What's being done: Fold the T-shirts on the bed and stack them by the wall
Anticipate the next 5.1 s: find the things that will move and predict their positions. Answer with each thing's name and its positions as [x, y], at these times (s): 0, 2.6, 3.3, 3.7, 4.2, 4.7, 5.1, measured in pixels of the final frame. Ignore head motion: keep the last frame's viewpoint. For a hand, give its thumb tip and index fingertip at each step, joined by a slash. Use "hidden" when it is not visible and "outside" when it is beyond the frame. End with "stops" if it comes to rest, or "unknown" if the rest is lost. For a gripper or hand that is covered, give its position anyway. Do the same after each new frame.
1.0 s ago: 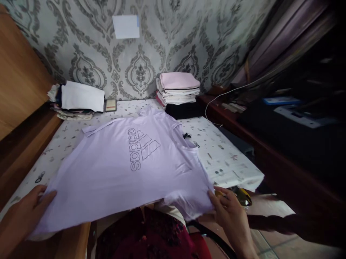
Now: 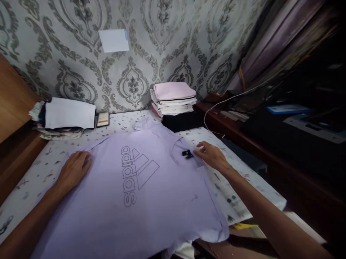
lavender Adidas T-shirt: [127, 183] [137, 177] [134, 171] [130, 172] [126, 180] stops
right hand: [194, 150]/[196, 148] [179, 136]/[179, 137] [184, 138]/[183, 136] [164, 187]/[161, 179] [181, 217]/[173, 203] [186, 217]/[176, 207] [149, 164]/[145, 154]

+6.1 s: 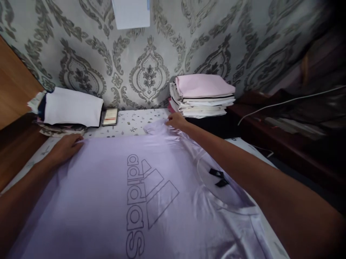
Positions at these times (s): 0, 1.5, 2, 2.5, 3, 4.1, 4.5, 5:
lavender Adidas T-shirt: [135, 196] [134, 214] [134, 216] [135, 212] [131, 221] [134, 248] [133, 225] [134, 215]
left hand: [83, 143]/[83, 143] [63, 170]/[68, 166] [48, 159]/[54, 159] [57, 157]/[63, 148] [70, 178]/[78, 169] [164, 186]/[164, 172] [127, 182]/[131, 178] [48, 171]/[61, 167]
right hand: [168, 124]/[167, 123] [210, 151]/[207, 148] [202, 149]/[199, 144] [191, 161]/[188, 150] [191, 202]/[184, 187] [197, 246]/[182, 235] [156, 212]/[152, 188] [162, 194]/[150, 191]

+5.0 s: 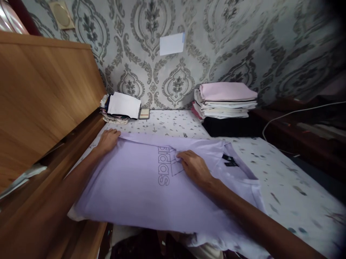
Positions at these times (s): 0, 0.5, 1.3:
left hand: [116, 137]/[120, 138] [116, 135]/[116, 132] [120, 154]/[120, 146]
right hand: [185, 160]/[176, 159] [182, 152]/[178, 148] [181, 156]/[177, 149]

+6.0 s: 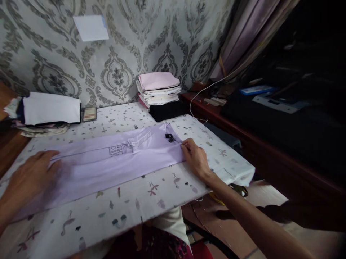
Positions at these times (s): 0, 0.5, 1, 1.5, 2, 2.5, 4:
lavender Adidas T-shirt: [115, 160] [127, 160] [127, 161] [122, 157] [125, 162] [126, 164] [117, 157]
left hand: [67, 155]/[68, 152] [148, 129]/[144, 129] [145, 128]/[142, 129] [142, 136]/[140, 134] [145, 135]/[144, 132] [152, 142]/[150, 134] [32, 177]/[37, 169]
right hand: [183, 146]/[182, 146] [185, 146]/[182, 143] [186, 149]/[184, 144] [186, 149]/[184, 145] [192, 145]/[189, 140] [188, 149]/[185, 144] [118, 153]/[116, 152]

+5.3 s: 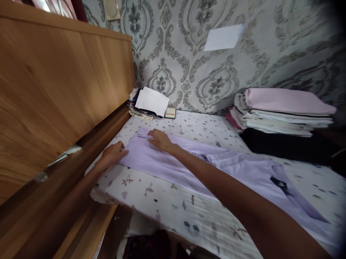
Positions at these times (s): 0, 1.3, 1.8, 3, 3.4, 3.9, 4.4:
lavender Adidas T-shirt: [195, 165] [187, 162] [200, 165] [225, 175] stops
left hand: [127, 151]/[123, 150] [132, 146]/[128, 148] [171, 163]/[173, 163] [219, 189]/[210, 183] [185, 154]/[186, 153] [183, 132]/[178, 134] [178, 129]/[175, 133]
right hand: [150, 139]/[147, 136] [146, 131]/[142, 127] [177, 131]/[173, 129] [210, 147]/[196, 143] [191, 155]/[189, 147] [185, 158]/[190, 147] [173, 170]/[175, 154]

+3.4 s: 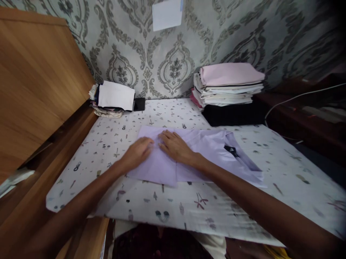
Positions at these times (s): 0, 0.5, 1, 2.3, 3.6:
left hand: [150, 146]/[153, 144] [149, 124]/[145, 126] [145, 121]/[144, 125] [127, 179]/[123, 186] [136, 155]/[131, 151]
right hand: [158, 145]/[157, 137] [154, 149]/[158, 137] [143, 165]/[145, 148] [135, 141]/[137, 131] [138, 195]/[138, 185]

